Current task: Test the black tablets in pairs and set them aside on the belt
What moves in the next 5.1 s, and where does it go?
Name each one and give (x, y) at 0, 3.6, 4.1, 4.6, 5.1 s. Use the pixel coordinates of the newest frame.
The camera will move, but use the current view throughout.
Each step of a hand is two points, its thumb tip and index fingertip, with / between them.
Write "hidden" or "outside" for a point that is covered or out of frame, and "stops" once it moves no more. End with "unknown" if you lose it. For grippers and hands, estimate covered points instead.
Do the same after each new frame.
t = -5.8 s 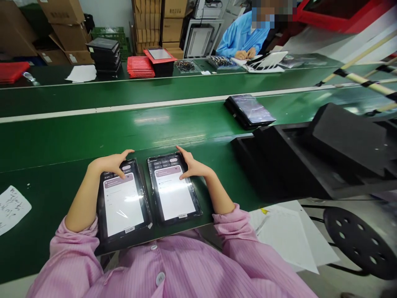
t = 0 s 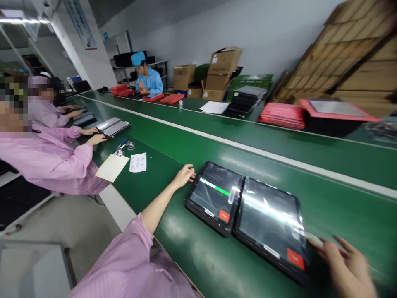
black tablet on foam tray: (215, 194) (215, 194) (205, 222) (205, 224) (208, 227)
black tablet on foam tray: (271, 223) hidden (217, 190) (214, 190) (217, 195)
left hand: (195, 169)/(193, 165) (191, 163)/(195, 164) (195, 162)/(201, 161) (191, 161)/(201, 162) (190, 179)/(195, 174)

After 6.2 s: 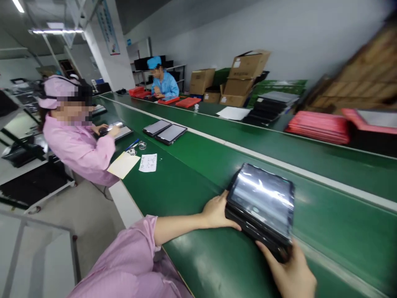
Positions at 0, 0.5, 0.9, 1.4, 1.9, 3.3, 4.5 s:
black tablet on foam tray: (256, 235) (259, 197) (267, 200) (272, 204) hidden hidden hidden
black tablet on foam tray: (262, 199) (296, 174) (312, 186) hidden hidden hidden hidden
black tablet on foam tray: (171, 133) (171, 133) (171, 133) (171, 133) (171, 133) (195, 142) (242, 167)
left hand: (248, 235)/(236, 189) (251, 196)/(243, 176) (245, 191)/(246, 180) (243, 194)/(250, 194) (175, 146)/(175, 146) (168, 141)/(171, 141) (211, 175)/(214, 176)
right hand: (259, 238)/(282, 231) (266, 204)/(288, 198) (277, 205)/(317, 211) (260, 213)/(259, 211) (261, 214)/(260, 214) (262, 214)/(261, 217) (250, 183)/(257, 188)

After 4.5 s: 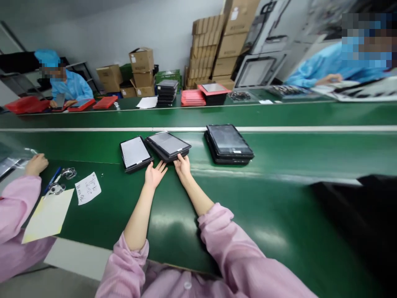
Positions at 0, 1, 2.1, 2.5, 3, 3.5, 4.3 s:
black tablet on foam tray: (168, 145) (213, 221) stops
black tablet on foam tray: (135, 153) (135, 153) (157, 208) stops
left hand: (153, 162)/(155, 162) (168, 262)/(170, 254) (147, 163)/(155, 170) (142, 198)/(143, 175) (142, 207)/(138, 181) (140, 197)/(136, 180) (155, 176)/(155, 165)
right hand: (177, 153)/(182, 154) (237, 264)/(225, 257) (220, 173)/(206, 173) (221, 231)/(206, 216) (249, 232)/(229, 217) (212, 220)/(202, 217) (228, 183)/(212, 180)

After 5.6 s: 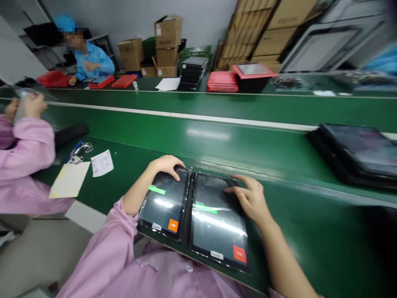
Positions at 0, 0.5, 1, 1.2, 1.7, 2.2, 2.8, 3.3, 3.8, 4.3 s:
left hand: (181, 179)/(186, 170) (184, 171)/(185, 171) (189, 165)/(190, 169) (194, 169)/(193, 174) (192, 162)/(189, 170) (190, 172)/(195, 175) (181, 170)/(187, 160) (177, 176)/(187, 161) (171, 195)/(192, 167) (171, 190)/(186, 181)
right hand: (235, 188)/(225, 189) (248, 185)/(232, 183) (248, 185)/(232, 183) (253, 184)/(235, 180) (251, 179)/(240, 183) (263, 179)/(239, 177) (237, 185)/(226, 184) (224, 198)/(234, 170) (230, 210)/(239, 184) (240, 209)/(240, 201)

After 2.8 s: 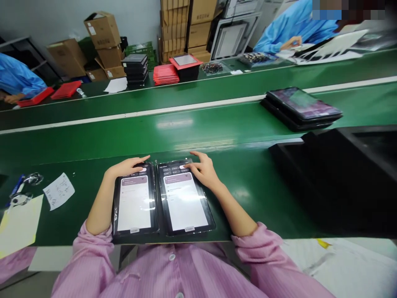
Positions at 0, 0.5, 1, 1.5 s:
left hand: (144, 167)/(149, 156) (143, 174)/(150, 157) (142, 194)/(154, 161) (141, 190)/(153, 176)
right hand: (191, 164)/(184, 165) (185, 178)/(187, 152) (190, 187)/(193, 162) (198, 182)/(199, 175)

